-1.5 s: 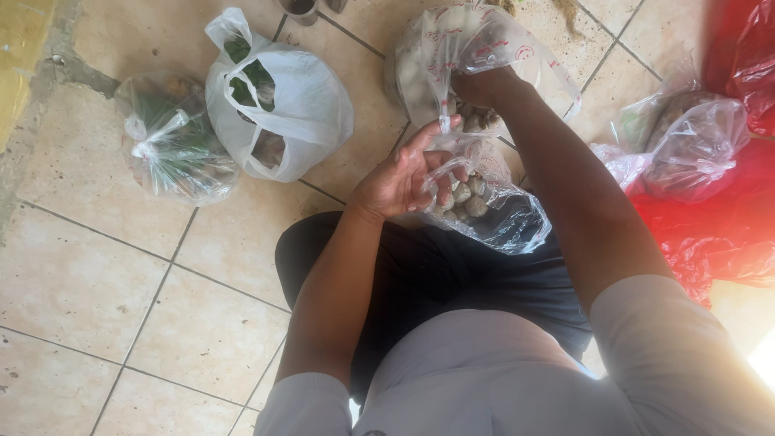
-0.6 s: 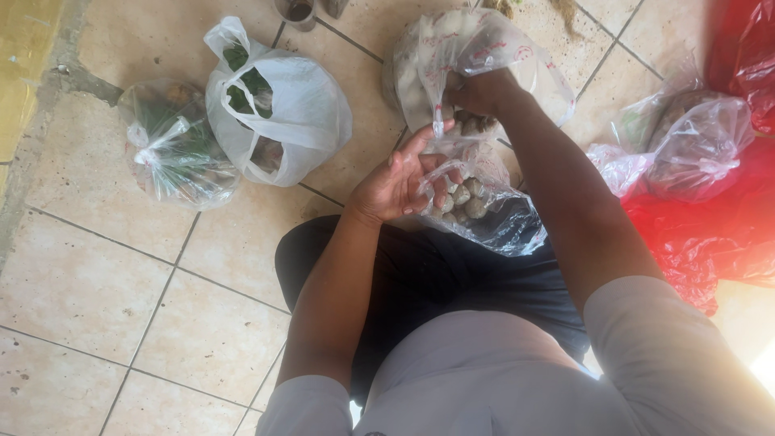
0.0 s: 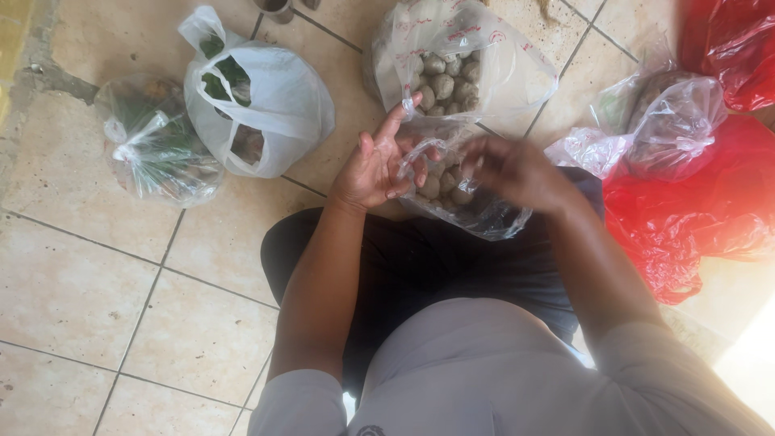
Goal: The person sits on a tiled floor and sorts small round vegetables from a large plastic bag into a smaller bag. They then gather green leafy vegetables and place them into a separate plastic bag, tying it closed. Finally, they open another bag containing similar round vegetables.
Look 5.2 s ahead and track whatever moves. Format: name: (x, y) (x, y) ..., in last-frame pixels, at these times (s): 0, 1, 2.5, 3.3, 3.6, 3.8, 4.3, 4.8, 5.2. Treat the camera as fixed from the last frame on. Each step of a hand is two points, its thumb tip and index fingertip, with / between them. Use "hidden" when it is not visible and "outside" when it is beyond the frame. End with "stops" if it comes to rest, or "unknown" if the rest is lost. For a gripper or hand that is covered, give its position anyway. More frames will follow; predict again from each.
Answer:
large clear bag of round vegetables: (448, 67) (451, 55) (466, 59) (456, 42) (457, 44) (458, 41) (465, 56) (459, 46) (454, 39)
small clear bag of round vegetables: (454, 188) (458, 184) (473, 188) (459, 180) (461, 182) (462, 180) (463, 182) (469, 184) (463, 175)
left hand: (355, 135)/(416, 98) (333, 133)/(403, 94) (351, 135)/(419, 111) (347, 139)/(419, 111) (350, 139)/(421, 113) (346, 137)/(419, 110) (352, 138)/(417, 99) (348, 142)/(413, 100) (346, 134)/(411, 97)
right hand: (465, 176)/(465, 158) (415, 87)/(425, 78) (466, 126)/(462, 103) (398, 70)/(406, 56) (393, 68)/(394, 59) (388, 64)/(390, 54) (461, 195)/(459, 168) (424, 63)/(428, 40) (410, 62)/(408, 37)

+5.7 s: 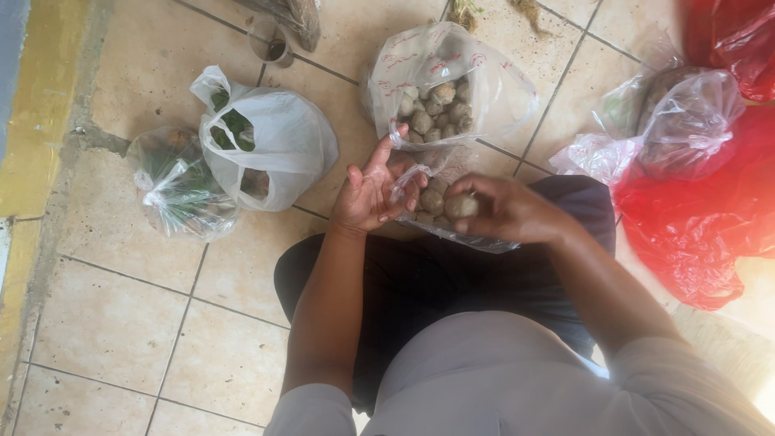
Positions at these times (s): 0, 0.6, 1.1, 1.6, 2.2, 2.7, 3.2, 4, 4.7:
large clear bag of round vegetables: (442, 87) (441, 89) (405, 64) (407, 85) (410, 110) stops
small clear bag of round vegetables: (446, 201) (461, 207) (450, 197) (451, 203) (454, 228) (441, 243) (478, 248) (453, 238) (452, 237)
left hand: (343, 168)/(405, 124) (359, 169)/(425, 137) (378, 172)/(419, 130) (364, 164)/(405, 124) (384, 267)/(401, 197) (376, 235)/(358, 185) (436, 309)/(398, 245) (418, 273)/(387, 220) (405, 291)/(380, 235)
right hand: (453, 224)/(445, 193) (507, 110)/(530, 73) outside/(418, 1) unknown

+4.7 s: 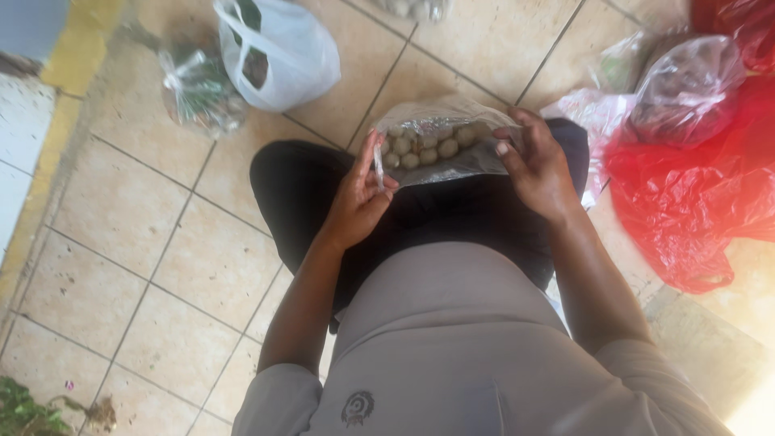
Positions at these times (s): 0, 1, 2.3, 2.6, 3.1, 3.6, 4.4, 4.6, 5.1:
left hand: (388, 191)/(370, 128) (370, 198)/(350, 135) (354, 189)/(329, 134) (356, 190)/(333, 135) (355, 194)/(338, 135) (352, 196)/(346, 137) stops
right hand: (503, 146)/(515, 109) (496, 158)/(509, 113) (506, 159)/(515, 110) stops

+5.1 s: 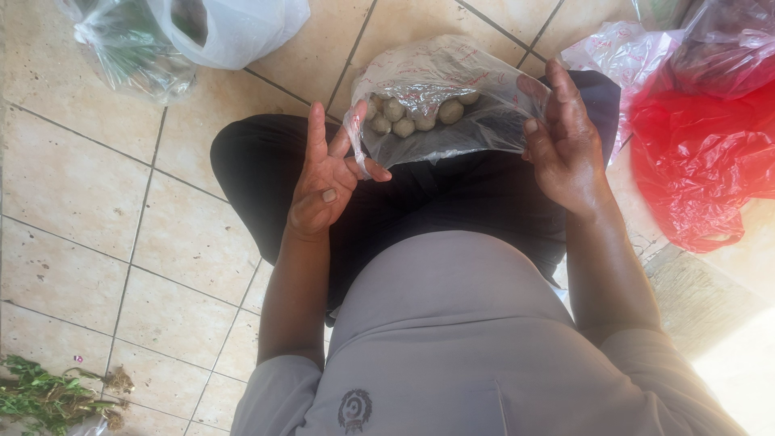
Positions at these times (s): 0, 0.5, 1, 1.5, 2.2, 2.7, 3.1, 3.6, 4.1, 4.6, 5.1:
small clear bag of round vegetables: (438, 103) (441, 100) (445, 96) (437, 91) (439, 63) (460, 89) (391, 53) (362, 59) (397, 112) (397, 99) (394, 80)
left hand: (333, 193)/(317, 98) (335, 194)/(320, 99) (341, 200)/(324, 107) (366, 177)/(336, 90) (378, 116)/(344, 24) (436, 75)/(468, 41) (417, 57)/(420, 46) (389, 34)/(396, 15) (405, 68)/(400, 49) (364, 52)/(353, 36) (372, 84)/(355, 86)
right hand: (531, 125)/(556, 63) (531, 126)/(558, 63) (543, 137)/(572, 79) (525, 104)/(562, 39) (535, 78)/(566, 11) outside (432, 12)/outside (413, 94)/(407, 72) (430, 92)/(423, 91) (438, 76)/(434, 75) (452, 84)/(447, 76)

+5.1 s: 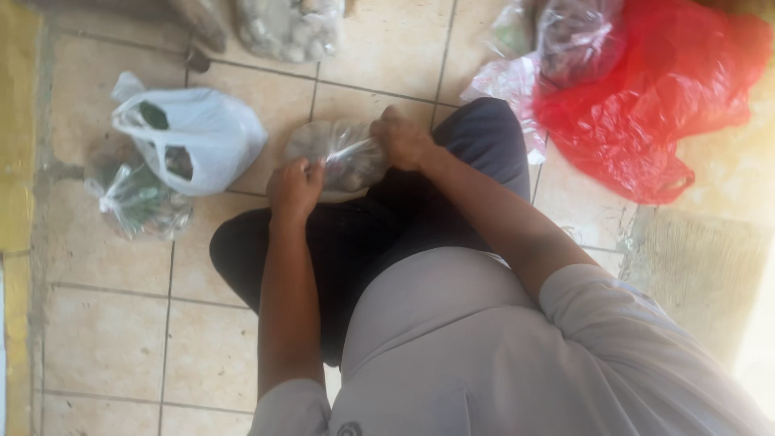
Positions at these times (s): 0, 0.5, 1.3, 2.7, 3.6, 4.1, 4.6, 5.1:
small clear bag of round vegetables: (337, 155) (330, 156) (327, 159) (321, 156) hidden hidden (327, 162) (327, 162)
empty clear bag with red print: (509, 91) (509, 91) (509, 91) (481, 96) (339, 158) (340, 187) (515, 214) (535, 182)
left hand: (320, 163)/(310, 169) (321, 164)/(322, 174) (331, 172)/(335, 140) (342, 177)/(341, 159) (283, 186)/(287, 139) (256, 228)/(247, 213) (436, 229)/(442, 194) (434, 207)/(442, 205)
right hand: (380, 143)/(376, 140) (330, 174)/(321, 173) (340, 175)/(340, 175) (483, 113)/(513, 92) (433, 229)/(425, 213) (413, 204)/(410, 202) (582, 233)/(559, 207) (595, 196)/(587, 170)

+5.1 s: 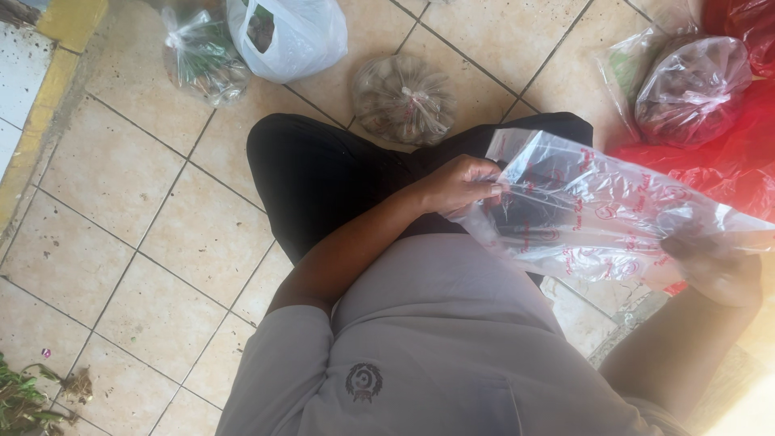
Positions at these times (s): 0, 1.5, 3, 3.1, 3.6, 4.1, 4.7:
empty clear bag with red print: (593, 212) (578, 158) stops
leafy green sprig with root: hidden hidden outside outside outside (517, 31) (484, 46)
left hand: (501, 188)/(507, 191) (390, 69)/(389, 66) (383, 78)/(383, 77) (382, 80)/(382, 78) (414, 43)/(408, 13) (497, 39)/(503, 25) (492, 33)/(492, 30)
right hand: (660, 245)/(666, 217) (584, 26)/(599, 11) outside outside outside (533, 32)/(541, 8) (510, 35)/(511, 38)

